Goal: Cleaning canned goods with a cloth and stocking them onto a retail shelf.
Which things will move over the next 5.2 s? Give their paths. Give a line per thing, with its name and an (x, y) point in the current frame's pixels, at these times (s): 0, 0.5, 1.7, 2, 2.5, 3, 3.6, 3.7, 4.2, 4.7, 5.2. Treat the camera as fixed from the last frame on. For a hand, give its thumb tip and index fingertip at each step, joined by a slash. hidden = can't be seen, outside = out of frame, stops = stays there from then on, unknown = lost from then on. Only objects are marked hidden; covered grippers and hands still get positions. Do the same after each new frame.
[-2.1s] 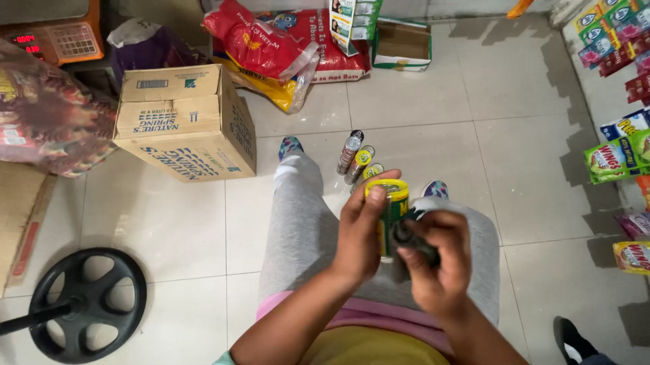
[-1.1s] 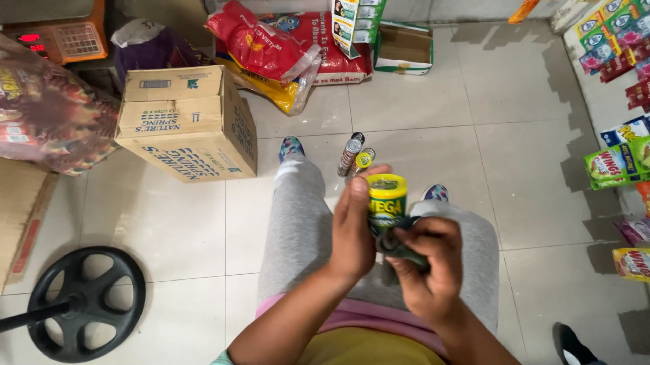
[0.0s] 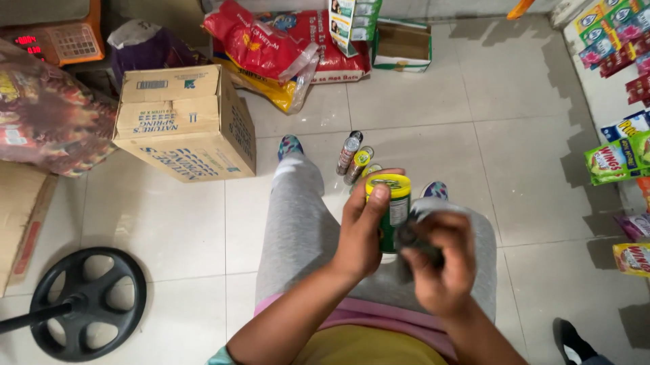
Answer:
green and yellow sardine can: (391, 213) (405, 230) (397, 221) (388, 217) (407, 251) (400, 255) (403, 248) (409, 243) (401, 243) (408, 239) (408, 256)
dark grey-green cloth: (416, 241) (438, 213) (420, 221) (414, 244) (496, 225) (453, 263) (419, 280) (418, 277) (437, 245) (417, 267) (433, 252)
left hand: (381, 188)/(399, 177) (388, 201)/(418, 192) (379, 192)/(401, 184) (380, 217)/(394, 184) (436, 280)/(422, 223) (425, 268)/(412, 225) (420, 247)/(412, 219) (419, 247)/(415, 221) (414, 246)/(408, 211) (417, 255)/(421, 217) (429, 262)/(425, 223)
right hand: (404, 245)/(419, 234) (431, 216)/(442, 203) (409, 225)/(425, 211) (404, 248)/(418, 231) (500, 232)/(529, 211) (436, 270)/(445, 246) (407, 278)/(413, 261) (399, 270)/(408, 256) (417, 235)/(429, 225) (398, 264)/(409, 249) (416, 245)/(426, 231)

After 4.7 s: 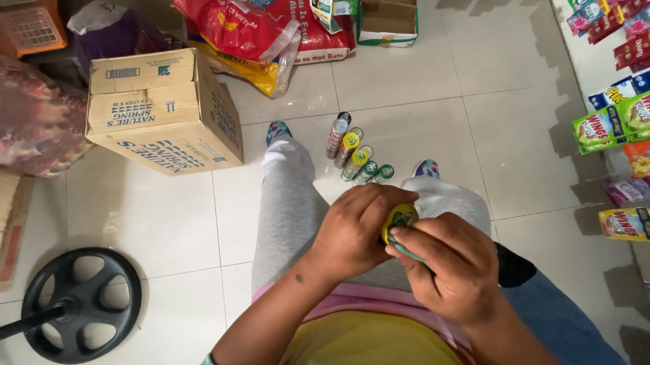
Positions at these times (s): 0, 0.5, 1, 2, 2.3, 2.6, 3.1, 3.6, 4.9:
green and yellow sardine can: (398, 222) (399, 239) (399, 236) (383, 233) (388, 246) (395, 244) (396, 230) (394, 233) (396, 243)
dark grey-green cloth: (408, 250) (424, 234) (438, 249) (480, 245) (475, 253) (432, 248) (401, 265) (402, 262) (426, 243)
left hand: (408, 237)/(411, 198) (420, 244)/(415, 204) (416, 260)/(414, 212) (425, 253)/(399, 202) (426, 284)/(408, 214) (416, 262)/(412, 216) (409, 239)/(404, 207) (406, 242)/(404, 208) (416, 239)/(410, 209)
right hand: (389, 249)/(399, 233) (407, 228)/(416, 213) (423, 261)/(421, 235) (451, 236)/(474, 219) (448, 251)/(468, 231) (444, 254)/(422, 246) (400, 264)/(394, 247) (420, 265)/(401, 252) (412, 240)/(418, 225)

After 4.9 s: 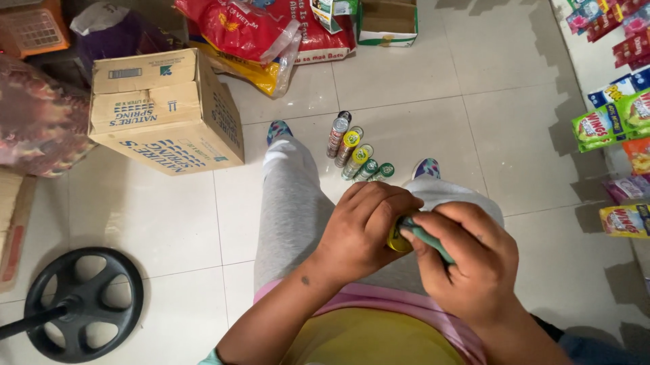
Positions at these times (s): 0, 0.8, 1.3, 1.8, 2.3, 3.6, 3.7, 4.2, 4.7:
green and yellow sardine can: (397, 237) (392, 230) (398, 252) (394, 235) (398, 239) (401, 224) (398, 222) (397, 221) (359, 186)
dark grey-green cloth: (427, 237) (529, 246) (491, 256) (433, 255) (429, 237) (413, 246) (407, 258) (411, 260) (441, 237)
left hand: (417, 233)/(411, 203) (427, 242)/(405, 203) (432, 288)/(422, 227) (419, 265)/(408, 208) (420, 258)/(413, 208) (414, 231)/(409, 202) (401, 220)/(401, 195) (403, 221)/(401, 193) (331, 145)/(362, 157)
right hand: (413, 235)/(419, 219) (487, 233)/(507, 229) (465, 243)/(487, 231) (421, 258)/(422, 241) (418, 237)/(418, 224) (411, 234)/(414, 220) (393, 250)/(402, 236) (398, 252)/(403, 235) (414, 232)/(430, 219)

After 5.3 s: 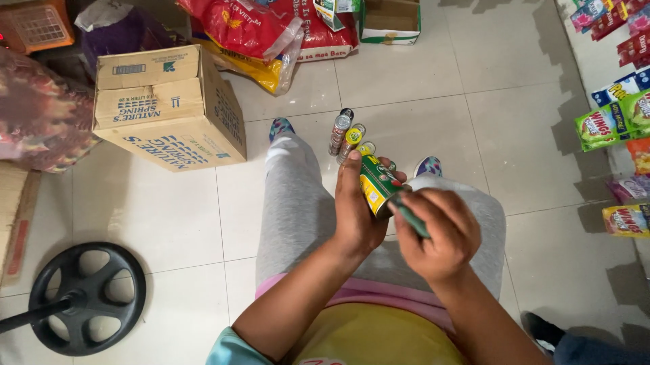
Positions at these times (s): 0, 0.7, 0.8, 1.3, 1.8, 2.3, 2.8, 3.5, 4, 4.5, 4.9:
green and yellow sardine can: (378, 186) (379, 189) (379, 188) (371, 203) (367, 193) (375, 201) (382, 190) (379, 200) (378, 201) (392, 223) (398, 205)
dark grey-green cloth: (410, 217) (410, 234) (390, 243) (486, 203) (368, 221) (437, 179) (400, 217) (385, 228) (382, 231) (424, 199) (406, 221)
left hand: (352, 153)/(371, 155) (352, 156)/(382, 164) (350, 155)/(387, 167) (328, 154)/(387, 161) (336, 155)/(378, 161) (344, 155)/(383, 162) (352, 162)/(389, 159) (345, 168)/(394, 170) (342, 157)/(386, 167) (374, 178)/(394, 191) (369, 177)/(395, 185)
right hand: (396, 202)/(408, 194) (398, 217)/(410, 207) (387, 230)/(391, 216) (483, 206)/(496, 186) (394, 240)/(368, 228) (426, 193)/(426, 177) (386, 240)/(407, 200) (371, 245)/(376, 221) (370, 249)/(371, 230) (414, 213)/(446, 171) (394, 228)/(409, 205)

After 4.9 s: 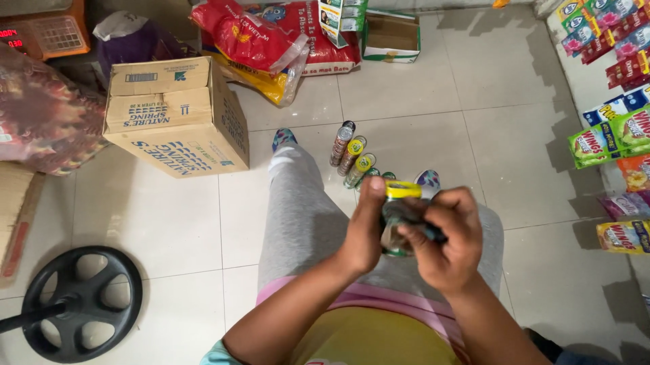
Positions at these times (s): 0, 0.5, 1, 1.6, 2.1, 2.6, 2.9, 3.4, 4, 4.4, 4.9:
green and yellow sardine can: (400, 209) (391, 205) (386, 212) (397, 218) (398, 219) (393, 216) (403, 220) (393, 219) (391, 219) (399, 234) (411, 265)
dark grey-green cloth: (408, 223) (404, 227) (390, 251) (405, 258) (400, 262) (405, 248) (415, 243) (401, 258) (400, 256) (418, 244) (429, 234)
left hand: (373, 181)/(397, 190) (362, 173)/(401, 192) (356, 173)/(397, 186) (368, 179)/(406, 195) (362, 173)/(401, 192) (365, 183)/(398, 208) (374, 190)/(418, 205) (364, 182)/(408, 192) (365, 181)/(399, 199) (378, 196)/(411, 212) (384, 201)/(432, 215)
right hand: (396, 230)/(411, 208) (395, 234)/(409, 220) (380, 258)/(394, 240) (395, 266)/(409, 247) (391, 267)/(406, 249) (401, 253)/(422, 244) (402, 246)/(417, 228) (392, 267)/(407, 250) (390, 260)/(406, 244) (415, 247)/(433, 234) (413, 239)/(434, 231)

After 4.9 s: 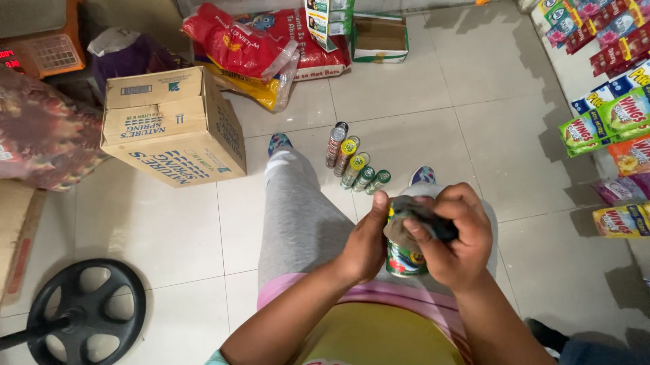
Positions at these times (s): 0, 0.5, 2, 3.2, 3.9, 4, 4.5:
green and yellow sardine can: (404, 253) (385, 210) (403, 246) (397, 230) (397, 239) stops
dark grey-green cloth: (417, 221) (397, 242) (425, 219) (419, 225) (425, 220) (424, 222) (422, 217)
left hand: (375, 193)/(422, 204) (356, 177)/(405, 188) (383, 197)/(418, 206) (375, 192)/(422, 202) (378, 195)/(417, 211) (378, 198)/(406, 210) (378, 194)/(414, 207)
right hand: (402, 226)/(422, 217) (386, 248)/(398, 230) (411, 220)/(428, 206) (403, 231)/(426, 224) (413, 222)/(428, 208) (415, 220)/(432, 207) (407, 225)/(421, 209)

